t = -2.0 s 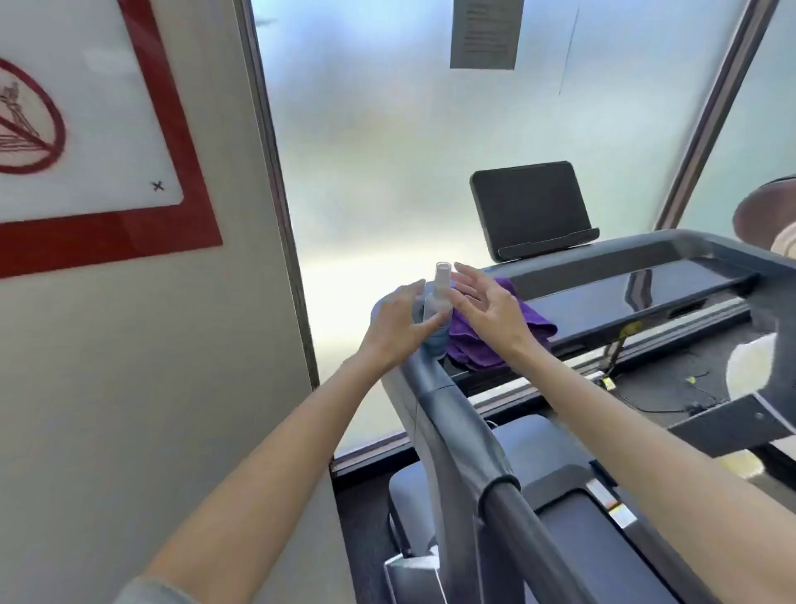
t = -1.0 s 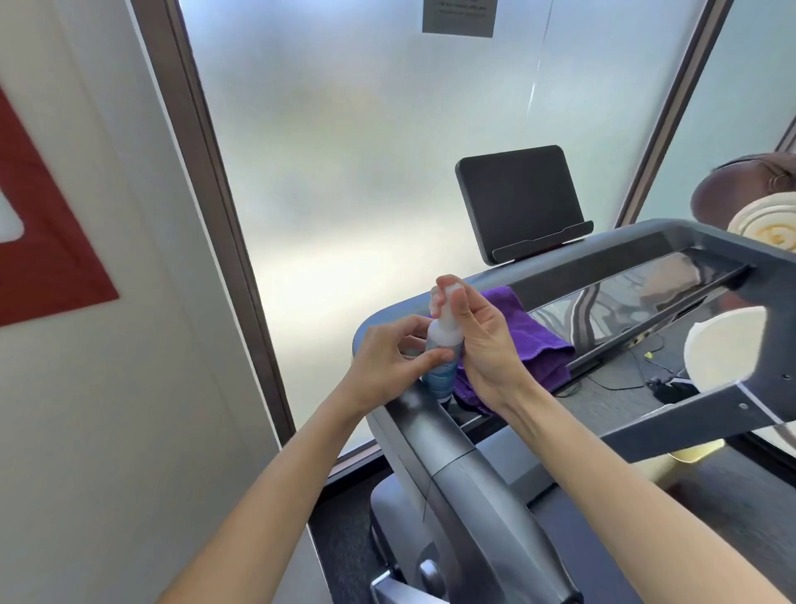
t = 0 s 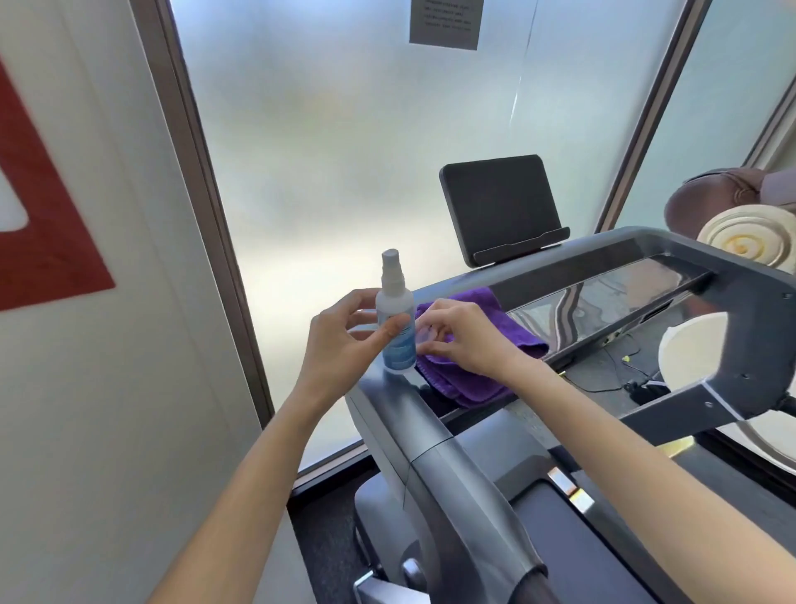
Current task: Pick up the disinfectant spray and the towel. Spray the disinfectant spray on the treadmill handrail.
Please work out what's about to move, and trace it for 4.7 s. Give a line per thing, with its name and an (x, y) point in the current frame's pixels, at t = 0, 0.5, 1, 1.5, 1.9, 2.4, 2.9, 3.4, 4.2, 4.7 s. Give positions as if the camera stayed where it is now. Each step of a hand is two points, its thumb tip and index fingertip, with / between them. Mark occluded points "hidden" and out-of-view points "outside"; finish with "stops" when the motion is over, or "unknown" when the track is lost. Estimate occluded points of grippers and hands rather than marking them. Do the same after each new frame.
white and blue spray bottle: (396, 318) (384, 325) (449, 331) (489, 340) (474, 325) (488, 324) (531, 318) (536, 334) (565, 329) (714, 488)
purple towel: (483, 349) (483, 349) (483, 349) (483, 349) (483, 349) (483, 349) (483, 349) (472, 346) (469, 291) outside
left hand: (404, 316)/(396, 296) (394, 322)/(386, 302) (458, 328)/(451, 307) (516, 342)/(479, 321) (498, 341)/(466, 322) (506, 342)/(483, 311) (448, 303)/(451, 288) (456, 333)/(427, 325) (450, 233)/(426, 219) (451, 386)/(414, 343)
right hand: (417, 349)/(413, 335) (411, 369)/(394, 345) (443, 295)/(449, 244) (506, 274)/(505, 272) (506, 262)/(503, 255) (507, 279)/(519, 233) (510, 303)/(552, 237) (510, 324)/(555, 257) (536, 305)/(570, 239) (646, 449)/(686, 330)

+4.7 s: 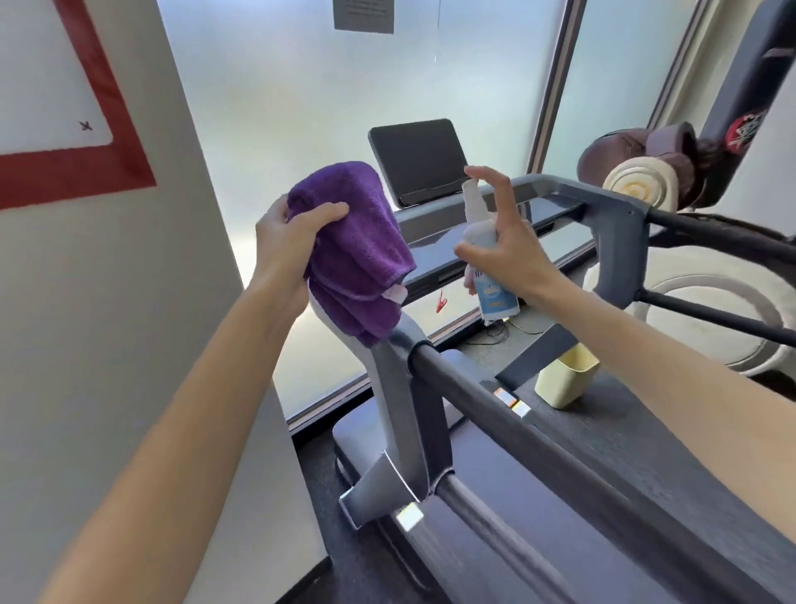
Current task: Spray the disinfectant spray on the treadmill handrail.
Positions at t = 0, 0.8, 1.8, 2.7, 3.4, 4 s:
white and blue spray bottle: (488, 255) (563, 476) (479, 488) (462, 513) (452, 484) (460, 455)
purple towel: (353, 249) outside (310, 458) (312, 461) (317, 556) (339, 526)
left hand: (349, 204)/(331, 191) (394, 393)/(385, 377) (374, 421)/(367, 402) (374, 430)/(367, 410) (417, 535)/(434, 501) (439, 505)/(440, 466)
right hand: (459, 244)/(463, 176) (530, 430)/(569, 359) (475, 463)/(495, 399) (460, 471)/(479, 414) (438, 449)/(495, 410) (448, 436)/(491, 384)

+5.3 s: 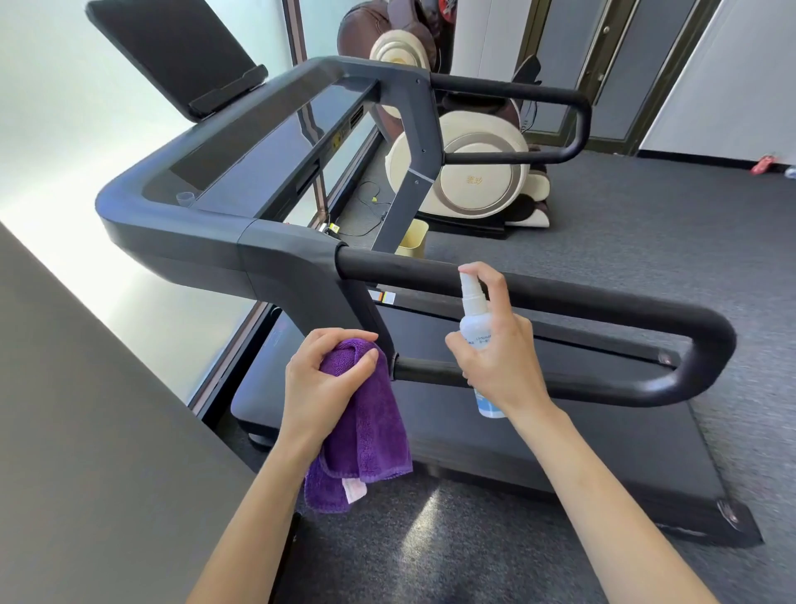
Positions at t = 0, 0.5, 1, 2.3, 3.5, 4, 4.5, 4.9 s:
white and blue spray bottle: (479, 344) (464, 347) (460, 352) (461, 341) (490, 328) (580, 357) (594, 365) (636, 375)
purple towel: (358, 426) (373, 437) (406, 471) (357, 441) (355, 443) (412, 416) (432, 396) (465, 395)
left hand: (375, 351)/(376, 335) (399, 366)/(400, 346) (462, 405)/(461, 387) (387, 368)/(388, 356) (380, 364)/(381, 354) (417, 366)/(397, 364) (433, 366)/(423, 356) (462, 357)/(454, 346)
right hand: (458, 333)/(461, 272) (440, 331)/(448, 271) (430, 337)/(444, 266) (439, 324)/(439, 269) (471, 320)/(471, 258) (559, 347)/(569, 276) (572, 356)/(585, 288) (612, 365)/(628, 298)

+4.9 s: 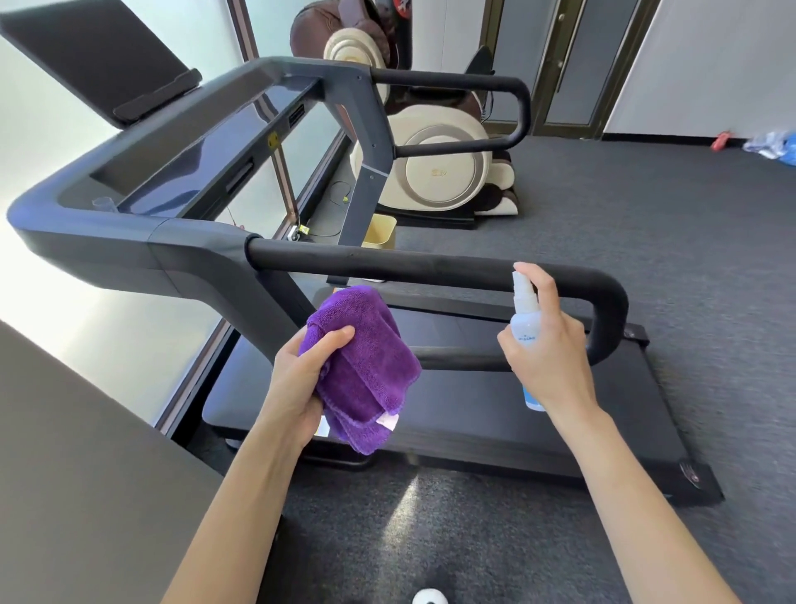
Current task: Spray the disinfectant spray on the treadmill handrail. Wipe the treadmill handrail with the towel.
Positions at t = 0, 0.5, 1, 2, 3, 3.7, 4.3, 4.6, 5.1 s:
white and blue spray bottle: (529, 338) (567, 346) (512, 361) (422, 384) (538, 410) (533, 406) (511, 372) (496, 359) (506, 328)
purple towel: (362, 367) (381, 381) (358, 402) (316, 406) (385, 407) (398, 415) (326, 263) (346, 276) (345, 274)
left hand: (355, 332)/(351, 322) (372, 345)/(370, 337) (344, 365)/(337, 355) (304, 368)/(300, 362) (381, 368)/(379, 361) (382, 369)/(385, 363) (327, 223)/(309, 207) (328, 201)/(366, 223) (364, 230)/(348, 228)
right hand: (511, 331)/(515, 266) (547, 337)/(560, 271) (488, 354)/(494, 292) (413, 379)/(407, 335) (528, 407)/(530, 354) (518, 398)/(517, 346) (486, 368)/(491, 310) (468, 355)/(476, 295) (477, 323)/(487, 256)

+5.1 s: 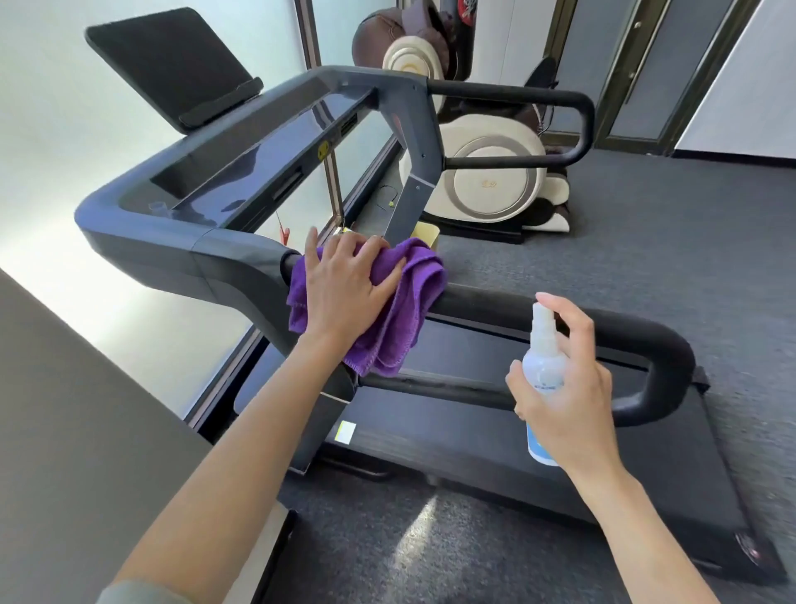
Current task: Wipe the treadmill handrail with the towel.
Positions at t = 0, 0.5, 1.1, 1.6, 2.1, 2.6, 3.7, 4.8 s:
white and blue spray bottle: (545, 382) (504, 377) (558, 378) (568, 391) (552, 393) (557, 377) (693, 397) outside
purple towel: (377, 299) (351, 297) (412, 307) (441, 311) (339, 296) (360, 297) (518, 314) (526, 319)
left hand: (400, 256)/(384, 251) (405, 264)/(375, 261) (480, 285)/(444, 270) (510, 284)/(474, 287) (391, 263)/(369, 259) (415, 263)/(388, 255) (615, 307)/(574, 301) (611, 290)/(569, 292)
right hand: (512, 370)/(531, 303) (477, 366)/(489, 303) (531, 362)/(553, 297) (538, 374)/(568, 308) (521, 375)/(550, 313) (529, 357)/(558, 293) (651, 380)/(703, 310) (736, 407)/outside

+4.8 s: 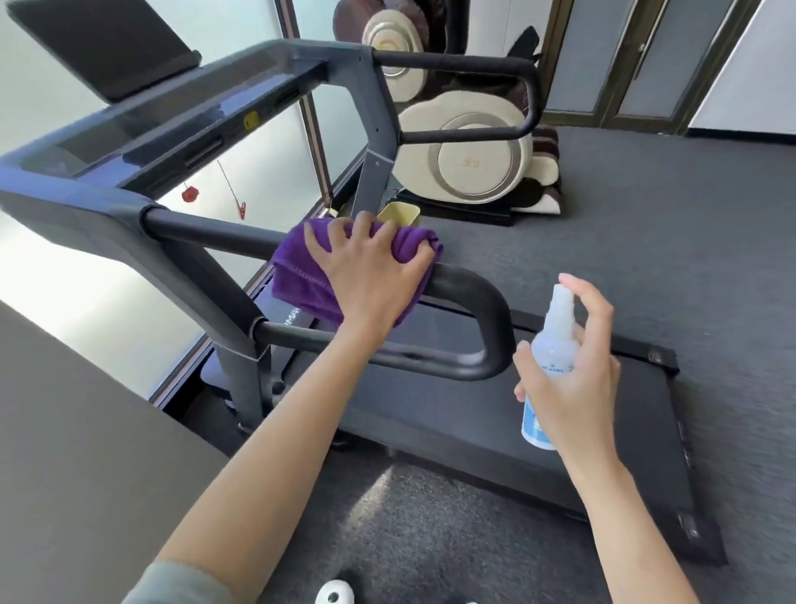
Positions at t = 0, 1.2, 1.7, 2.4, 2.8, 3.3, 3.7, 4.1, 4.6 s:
white and blue spray bottle: (552, 364) (611, 389) (652, 416) (626, 430) (600, 427) (570, 410) (541, 407) (522, 405) (489, 398)
purple towel: (351, 266) (451, 293) (468, 303) (485, 340) (493, 346) (451, 359) (385, 346) (400, 355) (402, 353)
left hand: (425, 238)/(402, 243) (516, 301)/(491, 252) (527, 314)/(502, 289) (504, 344)/(459, 319) (514, 338)/(474, 321) (509, 384)/(478, 327) (421, 377)/(411, 326) (426, 336)/(424, 328) (398, 349)/(395, 341)
right hand: (521, 348)/(550, 282) (576, 371)/(621, 310) (616, 392)/(674, 331) (587, 406)/(634, 347) (565, 409)/(600, 349) (536, 395)/(568, 335) (511, 397)/(534, 339) (495, 393)/(518, 336) (470, 388)/(485, 332)

